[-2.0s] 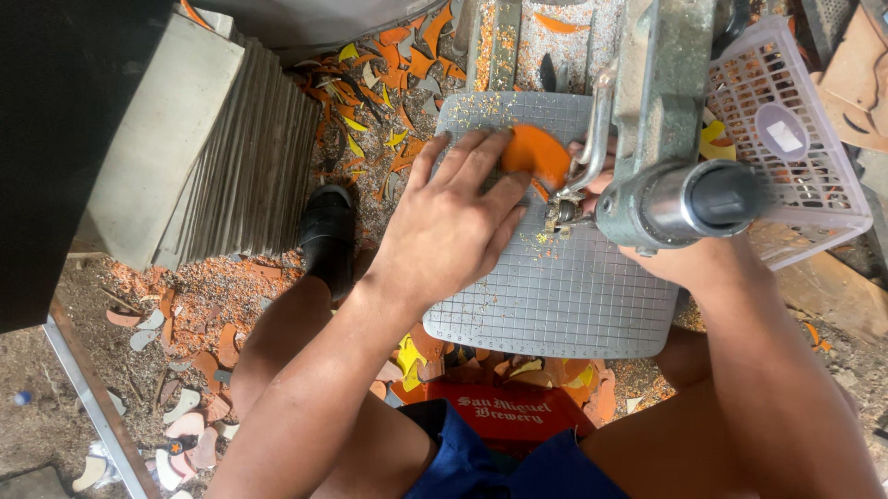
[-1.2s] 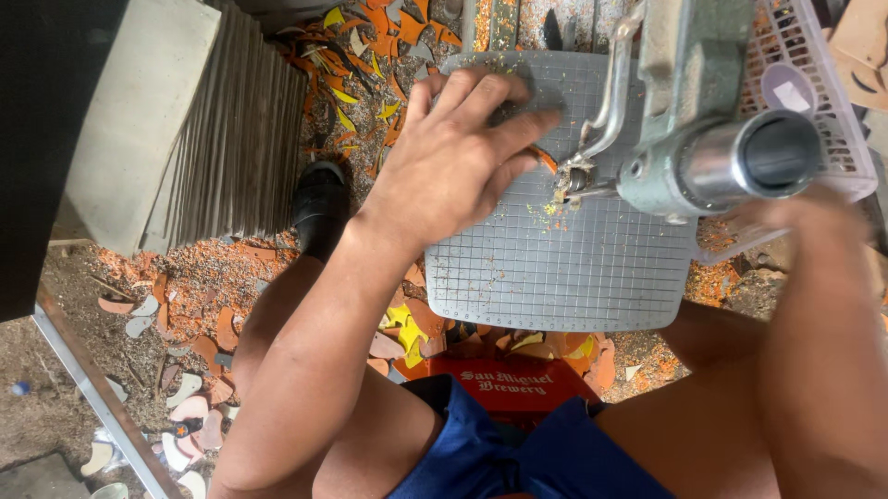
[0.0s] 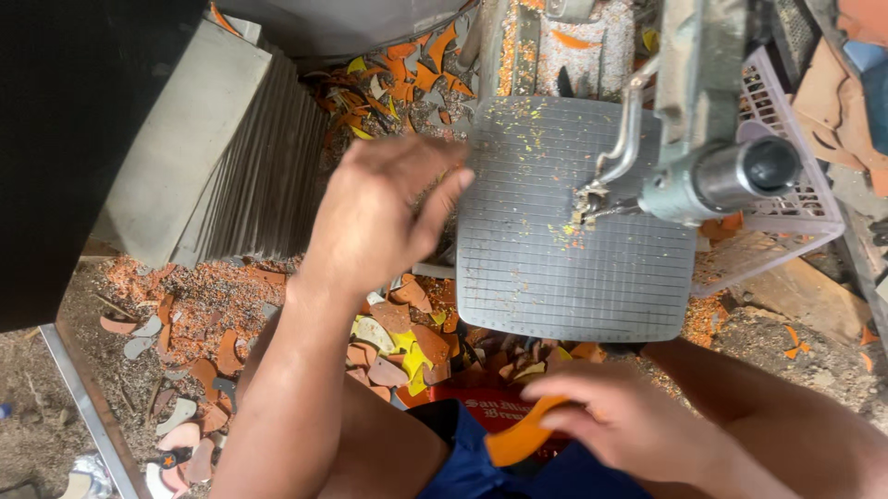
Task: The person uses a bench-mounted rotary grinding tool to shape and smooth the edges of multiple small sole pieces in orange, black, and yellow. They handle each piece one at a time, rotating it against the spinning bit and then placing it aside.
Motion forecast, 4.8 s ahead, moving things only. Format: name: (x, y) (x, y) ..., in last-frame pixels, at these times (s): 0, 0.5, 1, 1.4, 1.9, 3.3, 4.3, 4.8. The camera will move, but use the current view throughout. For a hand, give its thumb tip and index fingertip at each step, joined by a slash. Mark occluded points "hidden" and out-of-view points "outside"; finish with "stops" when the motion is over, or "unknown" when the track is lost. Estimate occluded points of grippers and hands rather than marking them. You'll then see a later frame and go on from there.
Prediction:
orange curved sole piece: (527, 432) (586, 277) (585, 267) (588, 265) (587, 264) (599, 262) (599, 250) (600, 247)
left hand: (467, 180)/(460, 160) (551, 338)/(558, 281) (554, 323)/(559, 281) (558, 321)/(561, 281) (564, 317)/(560, 287) (601, 304)/(591, 267) (536, 247)/(576, 206) (549, 238)/(575, 198)
right hand: (552, 415)/(542, 388) (606, 302)/(630, 259) (583, 316)/(601, 270) (577, 313)/(602, 267) (586, 304)/(600, 267) (612, 286)/(614, 244) (594, 288)/(610, 275) (596, 278)/(610, 267)

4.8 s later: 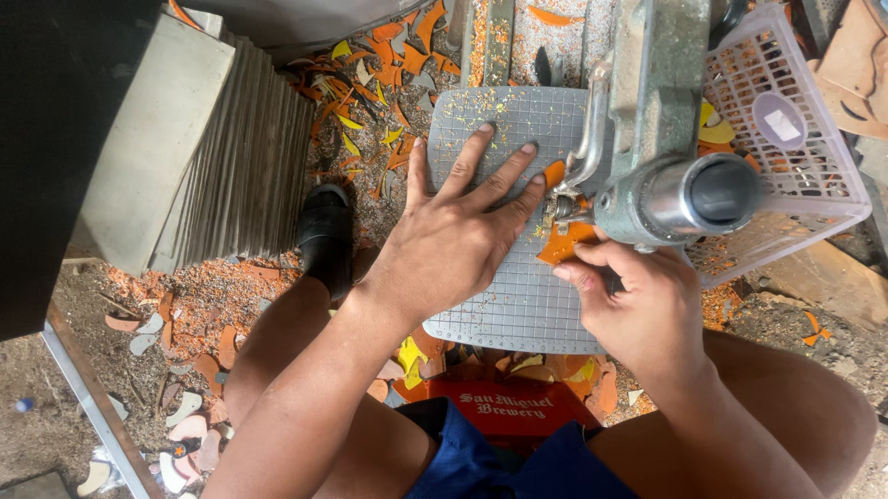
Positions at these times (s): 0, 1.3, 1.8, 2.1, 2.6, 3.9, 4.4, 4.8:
orange curved sole piece: (568, 236) (557, 177) (555, 169) (553, 166) (555, 160) (804, 133) hidden hidden
left hand: (512, 228)/(538, 184) (518, 224)/(531, 180) (517, 223)/(527, 177) (515, 223)/(523, 178) (510, 215)/(521, 170) (424, 105)/(422, 80) (406, 152)/(391, 132) (399, 160)/(388, 143)
right hand: (567, 268)/(580, 256) (581, 244)/(592, 208) (592, 237)/(592, 181) (583, 234)/(591, 173) (577, 227)/(595, 165) (767, 181)/(818, 152) (519, 318)/(517, 299) (511, 346)/(499, 333)

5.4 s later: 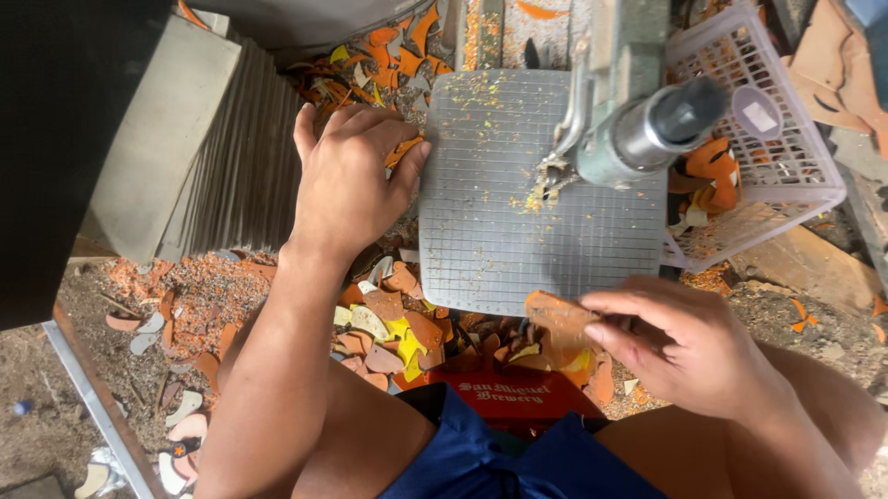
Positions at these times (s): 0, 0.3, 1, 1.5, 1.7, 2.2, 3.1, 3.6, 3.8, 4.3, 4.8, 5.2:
black sole piece with brown underside: (563, 324) (567, 270) (551, 253) (550, 250) (551, 250) (553, 245) (555, 237) (558, 230) (560, 227) (567, 222) (556, 219) (558, 214)
left hand: (425, 150)/(417, 137) (497, 233)/(494, 218) (527, 300)/(516, 264) (526, 297)/(515, 261) (524, 295)/(515, 261) (528, 288)/(518, 259) (537, 279)/(523, 250) (546, 268)/(530, 238) (553, 265)/(534, 236) (565, 255)/(540, 235) (489, 217)/(511, 177) (503, 220)/(536, 181)
right hand: (595, 334)/(587, 303) (596, 314)/(589, 291) (586, 271)/(576, 244) (586, 269)/(577, 243) (584, 269)/(574, 244) (590, 259)/(576, 242) (591, 233)/(581, 213) (589, 221)/(587, 189) (592, 215)/(591, 189) (593, 205)/(598, 176) (552, 266)/(581, 226) (550, 259)/(576, 228)

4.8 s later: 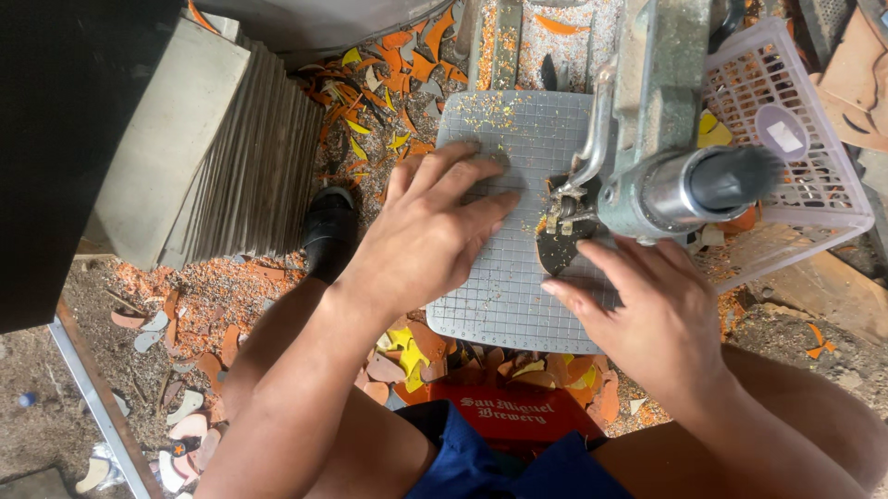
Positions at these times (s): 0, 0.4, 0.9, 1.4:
black sole piece with brown underside: (562, 238) (564, 234) (568, 210) (565, 187)
left hand: (492, 235)/(516, 195) (507, 237)/(542, 198) (506, 236)/(537, 194) (507, 235)/(534, 189)
right hand: (556, 287)/(588, 246) (554, 280)/(582, 249) (564, 268)/(602, 248) (571, 258)/(595, 193)

